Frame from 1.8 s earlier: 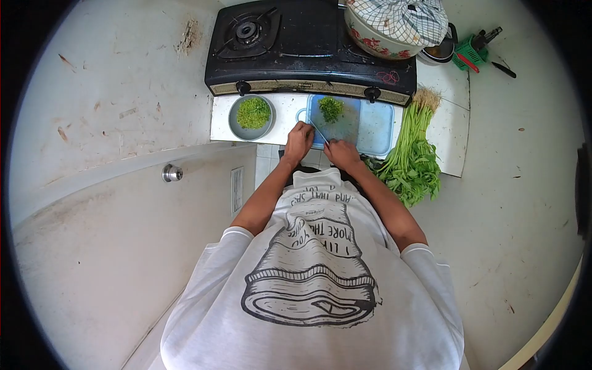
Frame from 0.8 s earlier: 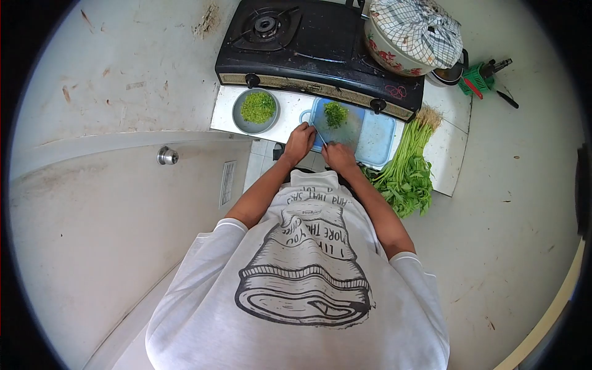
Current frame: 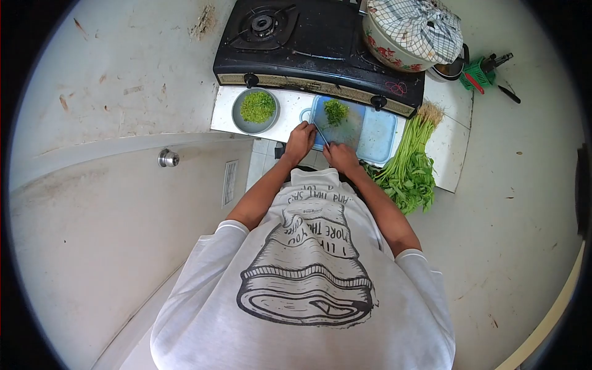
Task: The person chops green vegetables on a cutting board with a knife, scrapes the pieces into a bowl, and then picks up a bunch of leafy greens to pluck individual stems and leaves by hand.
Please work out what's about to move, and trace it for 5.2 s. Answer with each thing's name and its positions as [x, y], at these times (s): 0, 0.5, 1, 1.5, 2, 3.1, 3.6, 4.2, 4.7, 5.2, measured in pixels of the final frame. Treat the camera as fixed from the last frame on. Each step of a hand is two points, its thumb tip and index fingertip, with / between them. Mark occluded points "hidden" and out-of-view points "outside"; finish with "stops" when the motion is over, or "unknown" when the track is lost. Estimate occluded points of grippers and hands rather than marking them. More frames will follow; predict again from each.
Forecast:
small kitchen knife: [322, 136] [322, 138] [324, 135] [322, 138] [333, 128] [325, 128] stops
right hand: [324, 147]/[333, 152] [325, 147]/[332, 152] [328, 148]/[336, 153] [325, 146]/[332, 151] [335, 141]/[342, 147] [328, 143]/[335, 149] stops

